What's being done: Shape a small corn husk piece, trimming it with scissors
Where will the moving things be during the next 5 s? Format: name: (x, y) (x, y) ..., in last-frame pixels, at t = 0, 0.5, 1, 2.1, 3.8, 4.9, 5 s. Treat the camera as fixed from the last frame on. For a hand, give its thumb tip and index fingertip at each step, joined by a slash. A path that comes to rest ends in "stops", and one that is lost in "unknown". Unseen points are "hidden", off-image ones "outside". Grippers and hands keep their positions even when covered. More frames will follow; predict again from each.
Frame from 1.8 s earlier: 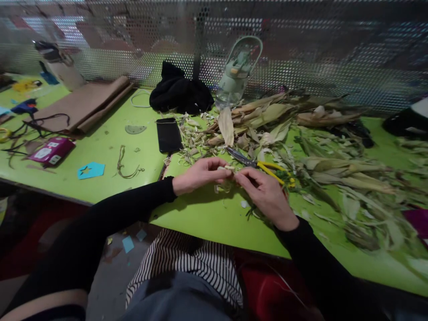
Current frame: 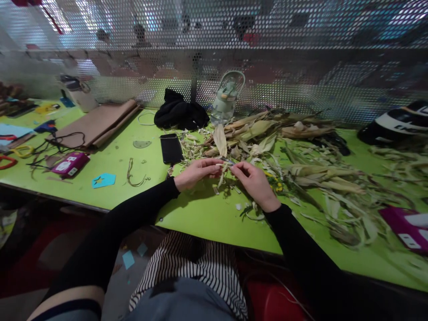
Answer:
small pale corn husk piece: (225, 166) (224, 166) (225, 165) (225, 169) (219, 147) (213, 141) (213, 141)
scissors with red and yellow handles: hidden hidden hidden (244, 176) (257, 161) (228, 174) (228, 175)
left hand: (225, 168)/(224, 165) (224, 166)/(222, 164) (224, 168)/(222, 165) (226, 173)/(226, 171) (219, 149)/(216, 146) (212, 143)/(211, 140) (213, 144)/(211, 141)
right hand: (228, 166)/(231, 172) (226, 168)/(230, 167) (225, 169)/(228, 164) (249, 158)/(254, 163) (256, 168)/(262, 169) (223, 183)/(228, 182) (223, 183)/(229, 182)

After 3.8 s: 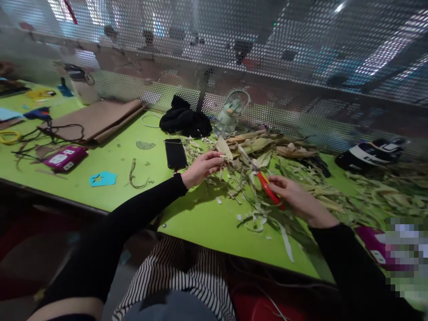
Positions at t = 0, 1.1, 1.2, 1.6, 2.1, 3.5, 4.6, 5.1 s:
small pale corn husk piece: (225, 158) (219, 152) (220, 152) (220, 152) (220, 153) (219, 154) (233, 176) (232, 176)
scissors with red and yellow handles: (259, 176) (234, 186) (234, 186) (233, 186) (234, 186) (242, 182) (254, 203) (254, 203)
left hand: (225, 160)/(222, 157) (219, 154)/(217, 151) (219, 155)/(217, 151) (221, 155)/(218, 153) (221, 157)/(219, 155) (219, 155)/(216, 151) (235, 178)/(232, 170) (234, 179)/(232, 170)
right hand: (258, 182)/(263, 183) (228, 194)/(231, 192) (228, 194)/(231, 193) (231, 191)/(229, 194) (232, 190)/(230, 196) (238, 189)/(246, 188) (233, 182)/(228, 173) (233, 183)/(230, 176)

